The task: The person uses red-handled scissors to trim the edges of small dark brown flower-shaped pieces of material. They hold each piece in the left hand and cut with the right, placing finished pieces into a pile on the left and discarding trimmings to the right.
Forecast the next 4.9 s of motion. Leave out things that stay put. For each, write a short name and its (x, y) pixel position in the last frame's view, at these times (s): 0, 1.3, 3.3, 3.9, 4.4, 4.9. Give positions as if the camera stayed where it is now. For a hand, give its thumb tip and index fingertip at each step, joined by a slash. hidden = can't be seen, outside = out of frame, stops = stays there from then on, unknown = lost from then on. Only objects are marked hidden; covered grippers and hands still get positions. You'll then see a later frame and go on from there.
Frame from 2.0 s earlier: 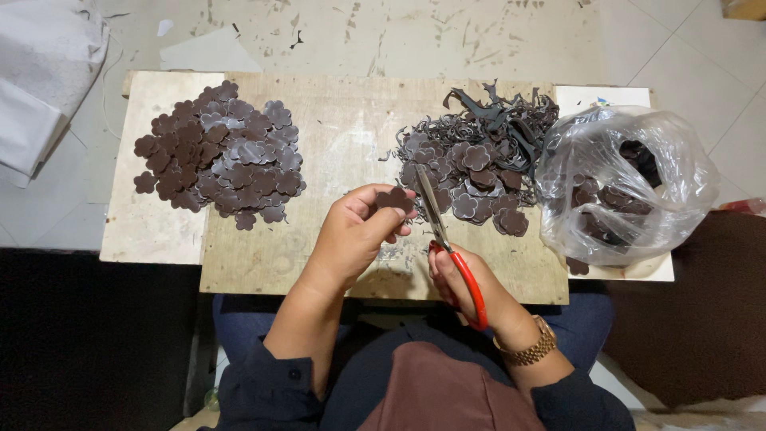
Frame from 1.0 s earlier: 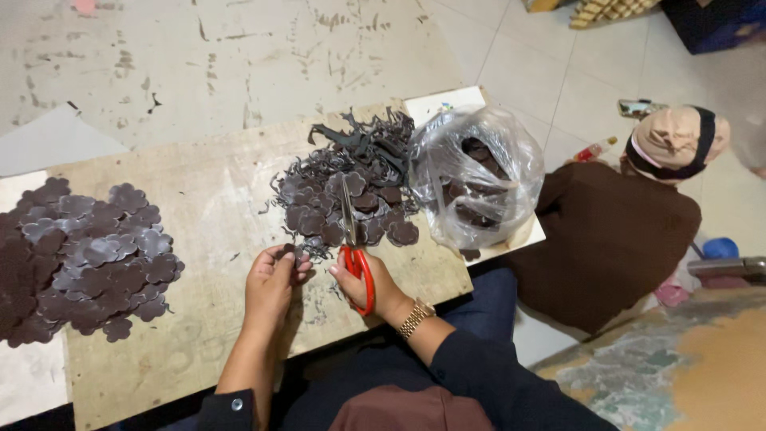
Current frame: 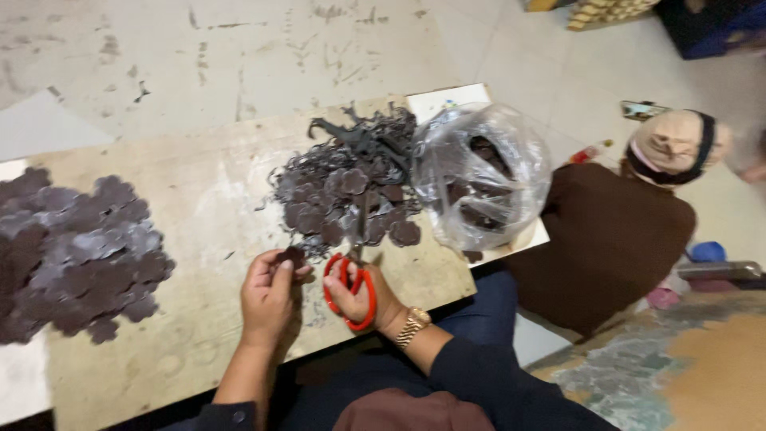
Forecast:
red-handled scissors: (356, 256) (366, 248) (367, 249) (369, 250) (368, 246) (367, 244)
left hand: (287, 264)/(288, 254) (304, 263)/(255, 239) (458, 411)/(463, 381) (343, 222)/(285, 186) (340, 219)/(313, 185) (341, 218)/(310, 185)
right hand: (328, 281)/(335, 286) (337, 271)/(342, 276) (339, 266)/(346, 270) (339, 269)/(343, 274) (337, 264)/(341, 268) (336, 265)/(340, 267)

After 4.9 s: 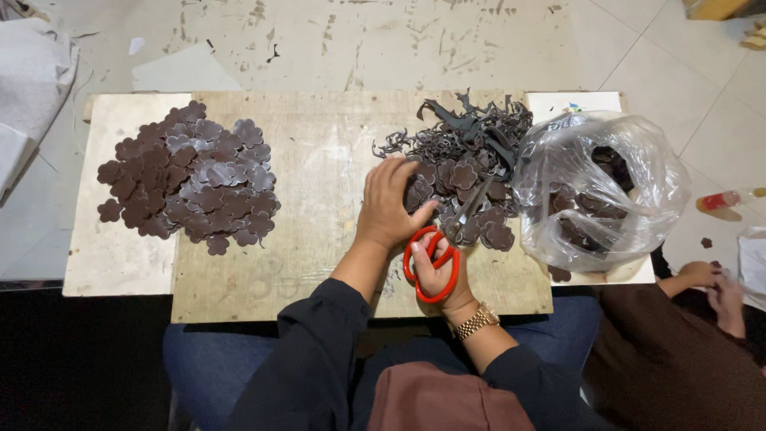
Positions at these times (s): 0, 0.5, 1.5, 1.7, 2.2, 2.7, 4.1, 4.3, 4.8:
red-handled scissors: (450, 235) (461, 231) (447, 221) (454, 219) (445, 222) (445, 224) (419, 262) (420, 266) (423, 269)
dark brown flower-shaped piece: hidden hidden (403, 196) (401, 199) (393, 185) (386, 185) (393, 206) (399, 209) (398, 213)
left hand: (432, 203)/(411, 164) (417, 210)/(401, 184) (390, 199)/(397, 189) (385, 203)/(395, 194) (388, 187)/(388, 178) (364, 182)/(383, 170) (390, 212)/(393, 206) (396, 217)/(395, 211) (397, 220)/(400, 218)
right hand: (415, 247)/(418, 250) (424, 240)/(427, 245) (421, 234)/(431, 228) (429, 233)/(437, 231) (420, 237)/(432, 229) (421, 239)/(433, 229) (435, 308)/(392, 273) (440, 321)/(395, 271) (434, 317)/(391, 255)

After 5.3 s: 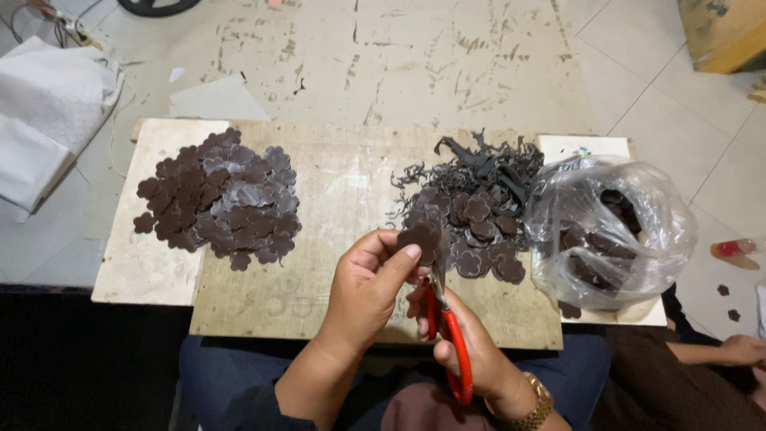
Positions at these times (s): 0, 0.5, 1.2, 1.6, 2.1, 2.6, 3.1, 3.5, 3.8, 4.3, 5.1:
dark brown flower-shaped piece: (418, 243) (423, 255) (424, 249) (428, 251) (423, 251) (418, 252) (424, 257) (428, 262) (429, 261) (416, 264) (410, 264)
left hand: (411, 250)/(416, 247) (417, 261)/(418, 264) (420, 257)/(417, 255) (424, 260)/(422, 260) (417, 261)/(415, 258) (414, 258)/(408, 250) (423, 265)/(415, 257) (425, 268)/(421, 264) (428, 270)/(422, 267) (419, 270)/(417, 267) (413, 270)/(414, 266)
right hand: (446, 347)/(417, 277) (474, 359)/(412, 300) (464, 354)/(415, 314) (459, 337)/(424, 332) (455, 337)/(429, 336) (450, 338)/(433, 337) (454, 335)/(424, 327) (457, 338)/(425, 330) (457, 335)/(425, 329) (458, 341)/(414, 323) (450, 342)/(413, 322)

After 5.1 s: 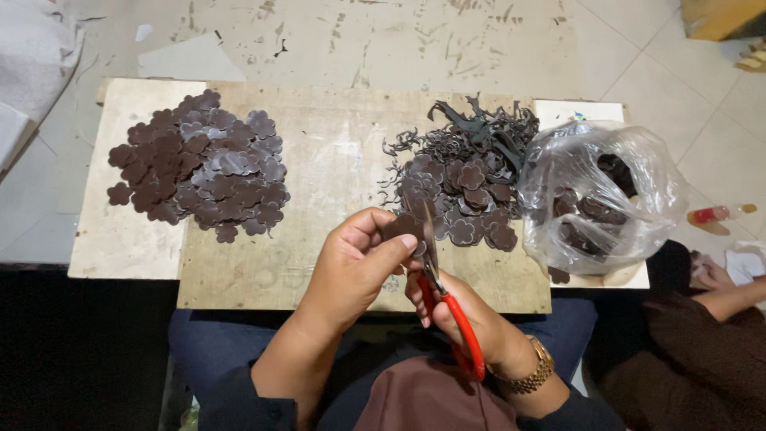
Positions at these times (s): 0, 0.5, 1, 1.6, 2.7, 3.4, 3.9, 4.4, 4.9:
dark brown flower-shaped piece: (403, 232) (414, 238) (413, 238) (423, 245) (418, 242) (418, 237) (416, 236) (413, 235) (407, 233)
left hand: (407, 238)/(408, 234) (416, 247)/(414, 246) (417, 245)/(418, 242) (425, 248)/(426, 251) (418, 240)/(417, 239) (418, 232)/(417, 235) (416, 232)/(415, 235) (411, 229)/(411, 232) (402, 226)/(402, 228)
right hand: (446, 308)/(406, 291) (454, 321)/(403, 287) (453, 312)/(410, 293) (460, 311)/(414, 295) (445, 310)/(407, 294) (440, 292)/(415, 296) (442, 296)/(414, 294) (437, 290)/(416, 298) (433, 293)/(419, 302)

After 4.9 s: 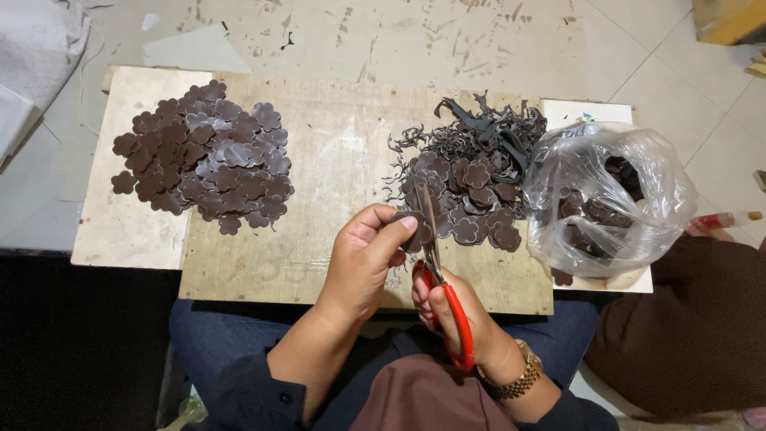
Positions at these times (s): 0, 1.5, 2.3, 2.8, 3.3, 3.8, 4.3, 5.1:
dark brown flower-shaped piece: (412, 230) (396, 225) (388, 220) (391, 223) (395, 216) (397, 218) (399, 217) (406, 221)
left hand: (407, 222)/(407, 225) (403, 220)/(404, 220) (400, 223)/(394, 213) (403, 231)/(394, 212) (400, 228)/(392, 207) (403, 226)/(402, 234) (405, 225)/(404, 231) (406, 227)/(402, 242)

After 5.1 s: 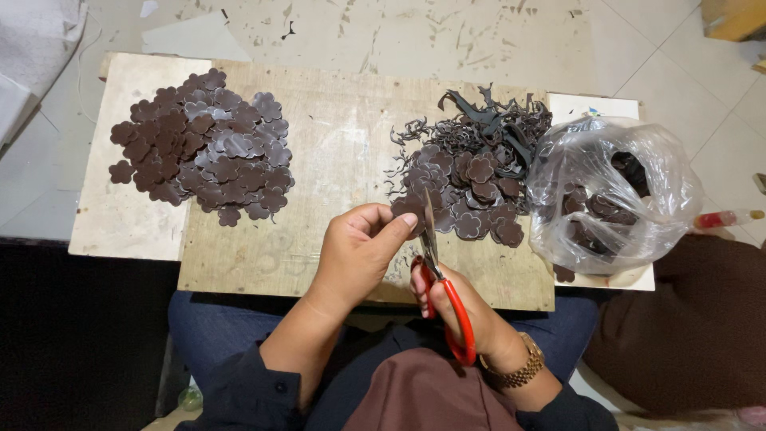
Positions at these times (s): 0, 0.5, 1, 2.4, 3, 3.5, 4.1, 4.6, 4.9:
dark brown flower-shaped piece: (408, 214) (406, 215) (405, 217) (408, 225) (406, 227) (414, 233) (417, 233) (417, 228) (410, 227)
left hand: (408, 221)/(404, 236) (406, 220)/(404, 234) (408, 223)/(406, 222) (411, 230)/(413, 226) (410, 233)/(411, 229) (418, 236)/(419, 238) (417, 233)/(417, 240) (418, 227)/(415, 233) (415, 227)/(412, 229)
right hand: (437, 285)/(419, 294) (437, 285)/(424, 298) (434, 290)/(417, 298) (446, 289)/(423, 299) (444, 289)/(423, 301) (447, 293)/(412, 291) (450, 293)/(414, 297) (439, 281)/(421, 294) (439, 281)/(427, 298)

